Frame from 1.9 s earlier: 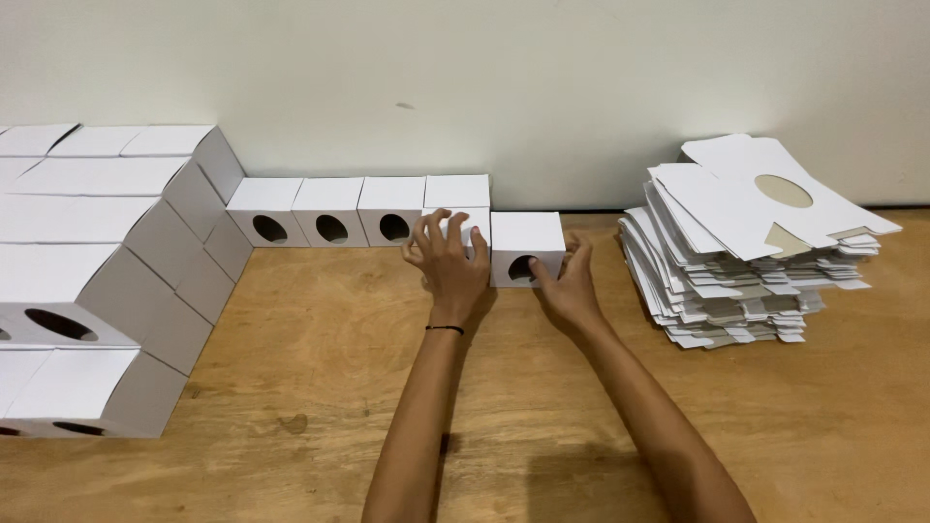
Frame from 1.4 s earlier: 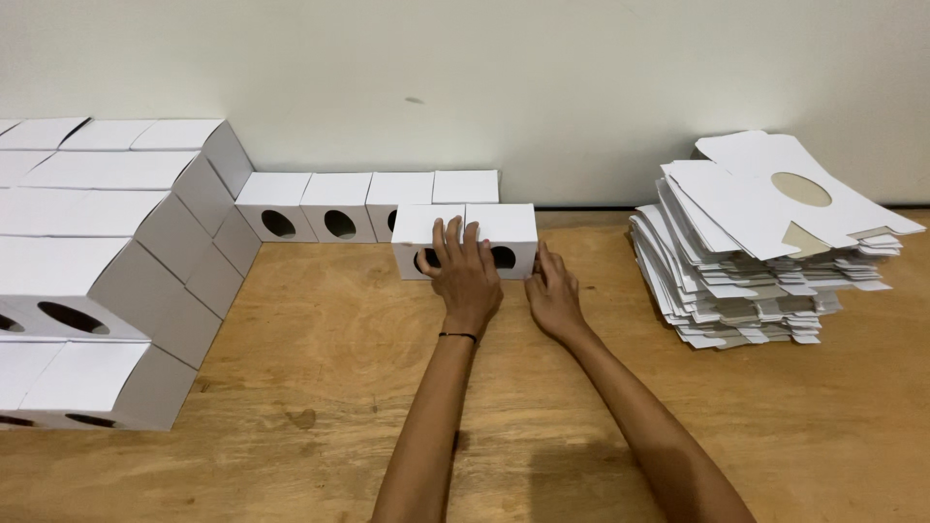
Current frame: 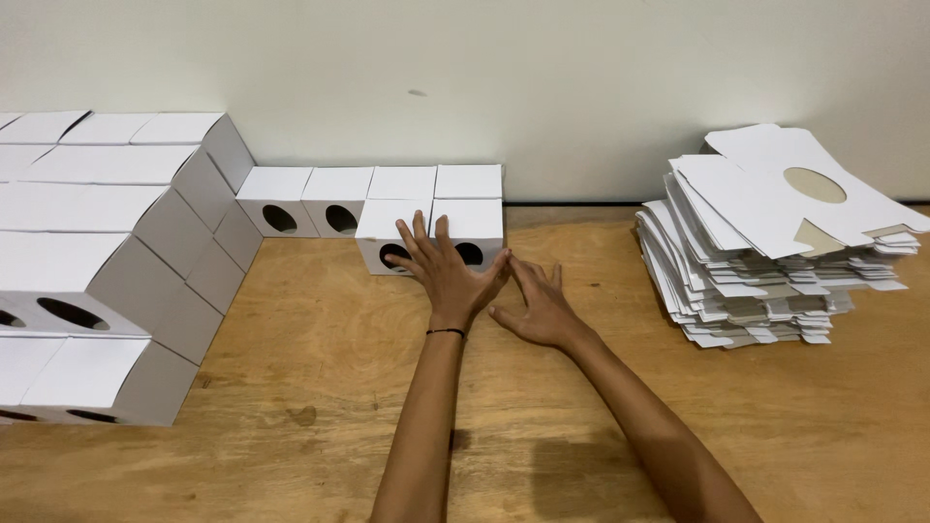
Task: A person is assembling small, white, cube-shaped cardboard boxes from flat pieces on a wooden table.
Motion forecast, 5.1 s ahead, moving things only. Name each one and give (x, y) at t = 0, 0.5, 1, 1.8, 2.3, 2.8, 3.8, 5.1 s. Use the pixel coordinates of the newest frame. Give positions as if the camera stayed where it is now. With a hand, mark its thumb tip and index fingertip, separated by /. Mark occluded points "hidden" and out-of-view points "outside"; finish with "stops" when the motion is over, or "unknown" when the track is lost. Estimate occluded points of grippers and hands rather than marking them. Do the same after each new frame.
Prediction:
white cube box with oval window: (394, 237) (393, 238) (393, 236) (398, 236) (382, 237) (344, 237) (325, 239) (325, 239)
white cube box with oval window: (468, 237) (468, 238) (468, 235) (483, 236) (455, 238) (415, 237) (397, 239) (397, 239)
white foldable cardboard box blank: (802, 190) (802, 190) (802, 190) (794, 191) (783, 155) (547, 220) (561, 215) (548, 246)
left hand: (514, 259)/(448, 226) (511, 260)/(449, 229) (508, 257)/(446, 220) (560, 288)/(560, 285) (530, 276)/(527, 255) (533, 293)/(482, 250) (488, 255)/(517, 256) (453, 240)/(490, 230)
right hand: (489, 322)/(505, 262) (491, 324)/(502, 262) (508, 291)/(527, 251) (723, 241)/(719, 262) (838, 166)/(826, 155) (622, 207)/(622, 200) (613, 252)/(616, 247) (583, 258)/(579, 264)

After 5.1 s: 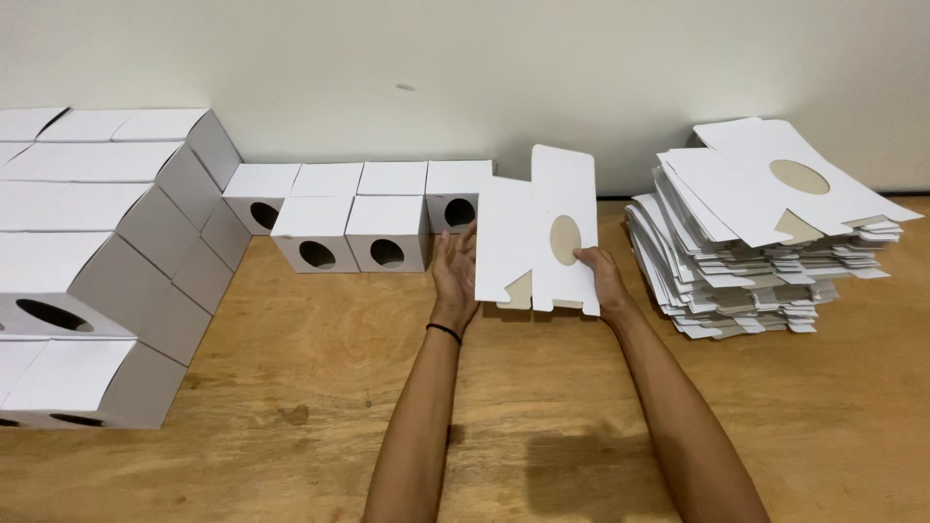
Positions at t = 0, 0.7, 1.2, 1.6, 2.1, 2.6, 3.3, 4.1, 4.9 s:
white foldable cardboard box blank: (538, 237) (514, 232) (520, 230) (529, 232) (538, 231) (540, 227) (543, 229) (544, 250) (551, 229)
left hand: (442, 233)/(480, 223) (501, 267)/(506, 251) (488, 264)/(500, 252) (492, 267)/(504, 255) (501, 262)/(511, 249) (504, 264)/(520, 250) (487, 249)/(523, 243) (529, 262)/(526, 225) (508, 206)/(484, 213)
right hand: (573, 250)/(568, 255) (517, 267)/(532, 240) (502, 280)/(538, 241) (487, 276)/(544, 239) (507, 243)/(530, 249) (566, 202)/(545, 218) (529, 247)/(541, 235) (521, 272)/(542, 246) (590, 207)/(588, 211)

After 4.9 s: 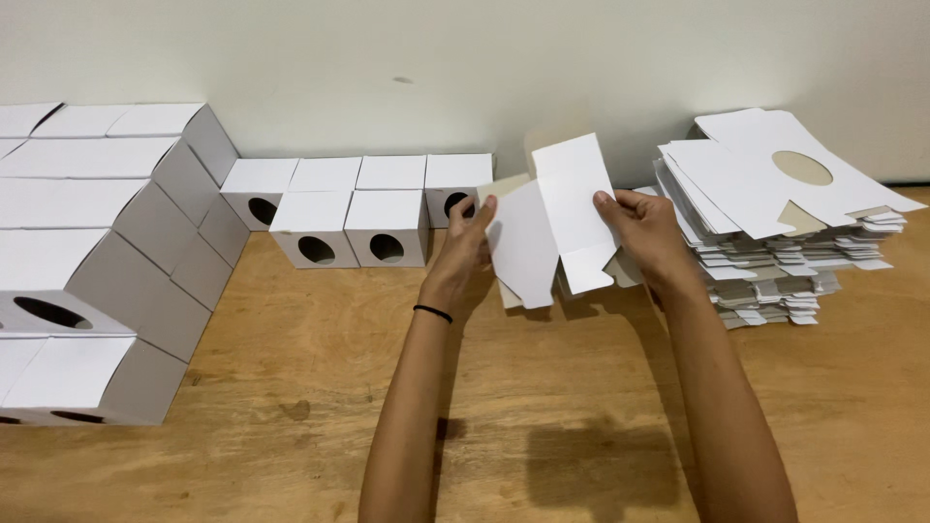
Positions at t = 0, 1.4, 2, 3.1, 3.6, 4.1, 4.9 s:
white foldable cardboard box blank: (552, 225) (557, 221) (591, 175) (561, 170) (559, 174) (569, 163) (562, 172)
left hand: (508, 202)/(484, 209) (537, 197)/(506, 206) (547, 238)/(526, 169) (537, 215)/(501, 200) (548, 208)/(543, 246) (561, 205)/(555, 249) (521, 197)/(532, 245)
right hand: (591, 202)/(589, 206) (583, 233)/(581, 194) (645, 183)/(657, 176) (572, 215)/(595, 197) (577, 209)/(600, 205) (569, 215)/(569, 244) (597, 194)/(580, 241)

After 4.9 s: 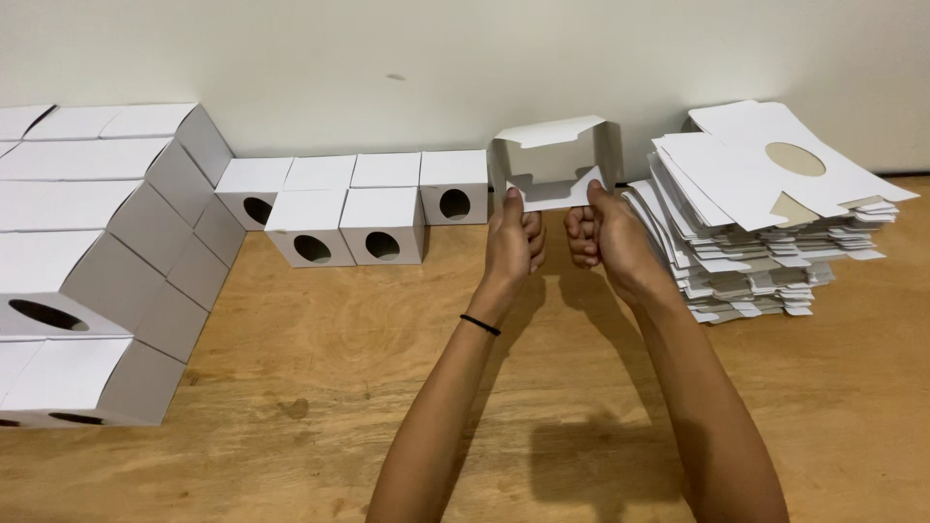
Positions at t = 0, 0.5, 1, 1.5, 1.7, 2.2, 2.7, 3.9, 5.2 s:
white foldable cardboard box blank: (555, 167) (582, 173) (556, 175) (553, 159) (554, 156) (580, 175) (573, 203) (570, 199) (591, 209)
left hand: (515, 193)/(526, 241) (529, 198)/(522, 242) (556, 242)/(501, 159) (566, 230)/(499, 154) (566, 232)/(499, 154) (576, 252)/(527, 159) (571, 235)/(528, 162) (582, 263)/(547, 153) (602, 286)/(589, 167)
right hand: (590, 188)/(573, 236) (608, 193)/(592, 230) (598, 186)/(581, 232) (584, 186)/(595, 226) (587, 185)/(586, 215) (642, 180)/(676, 118) (652, 194)/(628, 158) (618, 189)/(605, 186) (656, 177)/(638, 199)

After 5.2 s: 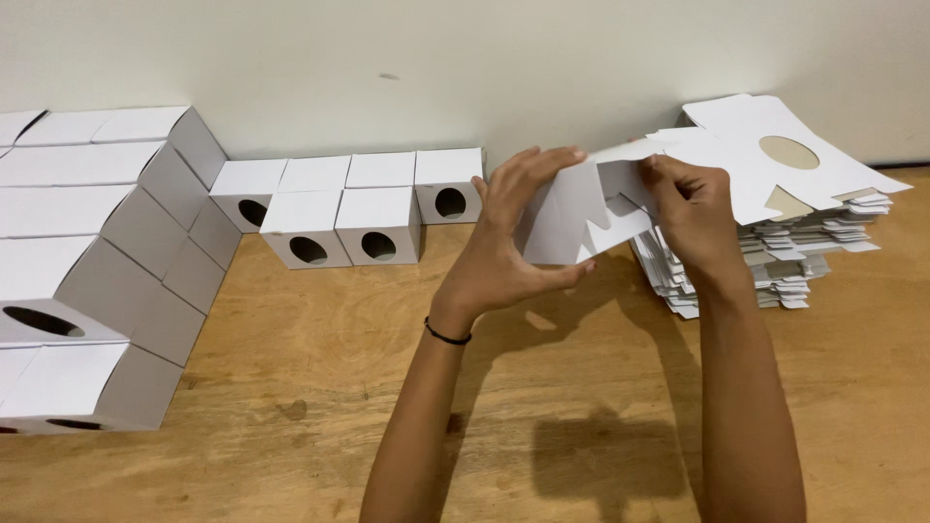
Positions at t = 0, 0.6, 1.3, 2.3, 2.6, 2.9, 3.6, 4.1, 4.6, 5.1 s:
white foldable cardboard box blank: (584, 206) (590, 216) (616, 196) (605, 202) (602, 203) (623, 194) (579, 220) (572, 159) (547, 188) (556, 198)
left hand: (596, 283)/(580, 164) (571, 280)/(551, 147) (567, 197)/(590, 163) (554, 194)/(547, 170) (549, 197)/(547, 167) (556, 199)/(561, 161) (530, 183)/(534, 151) (559, 191)/(555, 182) (531, 189)/(531, 191) (552, 195)/(563, 209)
right hand: (649, 172)/(631, 195) (647, 189)/(637, 135) (654, 157)/(640, 178) (645, 162)/(628, 179) (641, 166)/(625, 180) (675, 153)/(691, 220) (598, 196)/(587, 183) (622, 174)/(616, 136) (588, 211)/(596, 156) (581, 212)/(605, 203)

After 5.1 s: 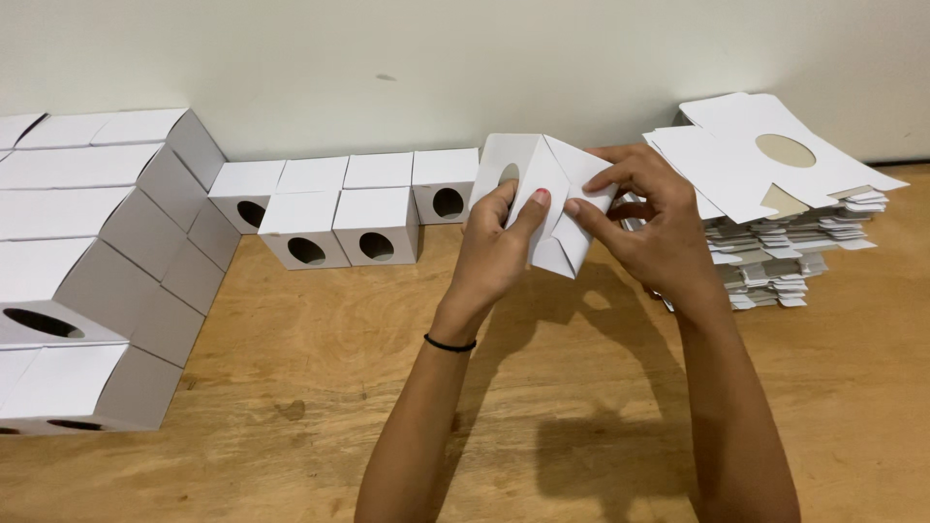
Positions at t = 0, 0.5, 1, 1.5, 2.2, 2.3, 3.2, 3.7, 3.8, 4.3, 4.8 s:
white foldable cardboard box blank: (549, 199) (569, 201) (577, 199) (585, 193) (524, 174) (519, 172) (526, 175) (557, 172) (567, 165) (560, 153) (588, 171)
left hand: (545, 196)/(557, 210) (554, 199)/(573, 184) (583, 217)/(585, 213) (606, 224)/(590, 233) (544, 179)/(545, 195) (543, 181)/(544, 193) (549, 182)/(543, 188) (563, 227)/(557, 200) (564, 223)/(553, 181) (567, 241)/(500, 147) (610, 265)/(529, 164)
right hand: (575, 213)/(598, 203) (587, 228)/(593, 148) (599, 225)/(609, 154) (612, 185)/(614, 128) (585, 196)/(588, 129) (576, 194)/(587, 126) (557, 197)/(556, 139) (616, 217)/(618, 131) (636, 200)/(624, 129) (604, 206)/(613, 176) (646, 173)/(636, 181)

